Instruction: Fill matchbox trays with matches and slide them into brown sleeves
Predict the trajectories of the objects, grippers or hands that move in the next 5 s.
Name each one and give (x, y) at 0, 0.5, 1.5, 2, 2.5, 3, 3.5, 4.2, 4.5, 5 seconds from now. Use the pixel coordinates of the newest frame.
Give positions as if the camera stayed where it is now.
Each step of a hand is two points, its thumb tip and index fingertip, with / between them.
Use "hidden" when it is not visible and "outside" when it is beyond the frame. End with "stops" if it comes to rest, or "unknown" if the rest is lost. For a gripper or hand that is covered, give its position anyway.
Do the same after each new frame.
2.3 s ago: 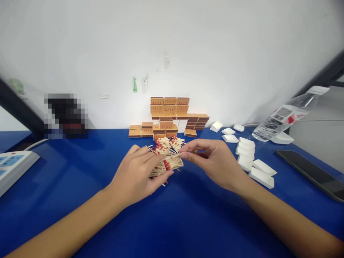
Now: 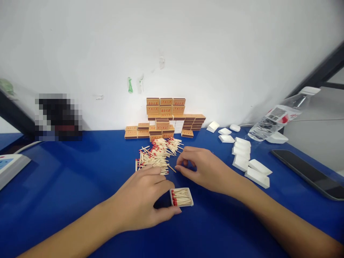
white matchbox tray: (182, 197) (176, 182) (178, 185) (174, 180) stops
red-tipped match: hidden hidden (175, 150) (172, 175) (175, 175) (178, 171) (172, 174) hidden hidden hidden
left hand: (179, 208)/(174, 193) (174, 192)/(168, 179) (175, 195)/(170, 181) (172, 189)/(167, 178) (172, 189)/(168, 175) (172, 189)/(168, 174) (172, 189)/(168, 176) stops
right hand: (178, 168)/(179, 170) (185, 168)/(187, 171) (178, 150)/(179, 152) (178, 180)/(180, 180) (182, 176)/(185, 173) (189, 168)/(192, 170) (180, 174)/(181, 177) (171, 179)/(175, 181) (173, 177)/(175, 180) (177, 176)/(180, 180)

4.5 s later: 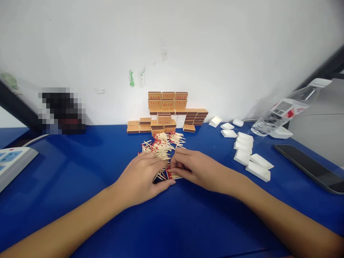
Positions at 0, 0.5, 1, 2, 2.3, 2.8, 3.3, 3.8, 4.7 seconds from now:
red-tipped match: hidden hidden hidden (174, 150) (175, 149) (179, 159) hidden hidden hidden
left hand: (174, 180)/(169, 171) (174, 181)/(169, 170) (174, 181)/(169, 169) (174, 182)/(170, 168) (174, 181)/(170, 167) (174, 181)/(170, 168) (175, 182)/(170, 171) (174, 181)/(170, 167) (174, 170)/(169, 149)
right hand: (174, 169)/(177, 172) (178, 169)/(181, 173) (177, 170)/(178, 173) (178, 150)/(180, 151) (179, 149)/(180, 151) (184, 159)/(186, 161) (183, 166)/(183, 167) (226, 138)/(234, 139) (192, 136)/(196, 131)

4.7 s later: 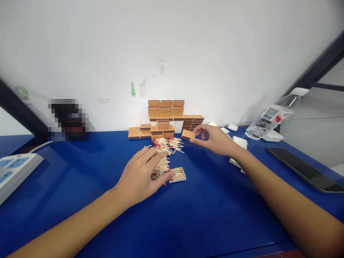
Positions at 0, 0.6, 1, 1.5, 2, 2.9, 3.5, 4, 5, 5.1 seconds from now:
white matchbox tray: (177, 175) (177, 175) (177, 175) (177, 175) (178, 174) (185, 148) (185, 151) (182, 146) stops
brown matchbox sleeve: (188, 135) (170, 161) (172, 160) (176, 161) (168, 149) (167, 149) (167, 150) (166, 148) stops
left hand: (173, 172)/(169, 152) (175, 176)/(170, 149) (174, 174)/(170, 147) (173, 176)/(174, 150) (164, 159)/(164, 146) (160, 153)/(164, 140) (160, 154)/(164, 139) (159, 153)/(162, 139) stops
right hand: (190, 140)/(194, 136) (174, 165)/(166, 155) (171, 172)/(166, 144) (177, 162)/(170, 148) (179, 182)/(173, 163) (191, 155)/(184, 143) (192, 157)/(183, 147) (186, 151)/(181, 144) (178, 153)/(179, 141) (178, 151)/(180, 141)

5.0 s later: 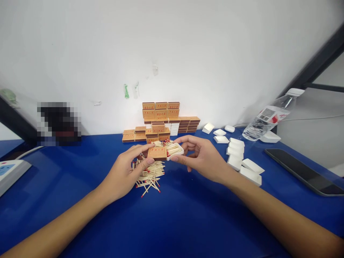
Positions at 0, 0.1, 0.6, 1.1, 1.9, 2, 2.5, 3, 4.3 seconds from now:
brown matchbox sleeve: (157, 153) (157, 153) (159, 151) (159, 151) (126, 131) stops
white matchbox tray: (221, 139) (221, 139) (221, 139) (221, 139) (221, 139) (221, 139) (221, 139) (220, 138) (170, 184)
left hand: (152, 157)/(155, 145) (152, 157)/(155, 145) (152, 157)/(155, 142) (150, 156)/(153, 141) (123, 131)/(125, 126) (124, 132)/(125, 126) (127, 134)/(125, 128) (131, 137)/(133, 130) (175, 206)/(162, 177)
right hand: (171, 158)/(173, 145) (171, 156)/(174, 145) (172, 155)/(172, 146) (163, 167)/(161, 143) (177, 148)/(174, 149) (178, 146)/(176, 149) (190, 136)/(188, 142) (220, 129)/(220, 131) (180, 195)/(169, 172)

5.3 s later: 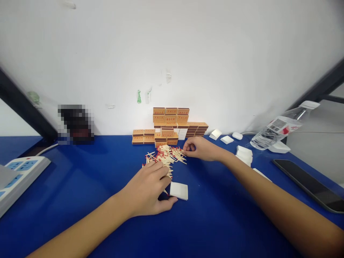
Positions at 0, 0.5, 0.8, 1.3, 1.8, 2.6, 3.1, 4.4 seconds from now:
white matchbox tray: (179, 191) (183, 185) (181, 184) (183, 185) (182, 184) (179, 181) (181, 180) (183, 180)
small bunch of red-tipped matches: (182, 151) (189, 167) (183, 179) (181, 186) (181, 186) (181, 186) hidden hidden
small bunch of red-tipped matches: hidden hidden hidden hidden (180, 152) (182, 173) (181, 182) hidden
left hand: (176, 196)/(169, 186) (177, 193)/(175, 183) (178, 190)/(175, 181) (177, 192)/(177, 180) (178, 192)/(176, 182) (176, 186)/(174, 177) (176, 186)/(174, 176) (172, 178)/(174, 180)
right hand: (182, 153)/(185, 154) (189, 170)/(190, 171) (182, 183)/(184, 185) (186, 160)/(186, 159) (181, 153)/(184, 154) (186, 175)/(185, 176) (190, 179)/(191, 179) (190, 176)/(190, 180)

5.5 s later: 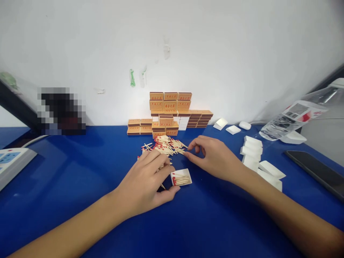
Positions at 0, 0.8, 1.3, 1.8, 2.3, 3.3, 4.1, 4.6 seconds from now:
small bunch of red-tipped matches: (182, 151) (191, 156) (189, 155) (177, 174) (177, 175) hidden hidden hidden
red-tipped match: hidden hidden (191, 164) hidden hidden (189, 164) (177, 176) hidden
left hand: (177, 183)/(175, 173) (176, 184)/(174, 173) (176, 182)/(173, 171) (175, 182)/(171, 173) (171, 176)/(170, 176) (179, 180)/(176, 173) (174, 182)/(171, 173) (177, 186)/(175, 174)
right hand: (186, 153)/(191, 153) (196, 156)/(198, 161) (194, 152)/(195, 157) (181, 174)/(182, 174) (184, 174)/(188, 179) (194, 162)/(198, 167) (181, 173)/(181, 178) (192, 154)/(197, 154)

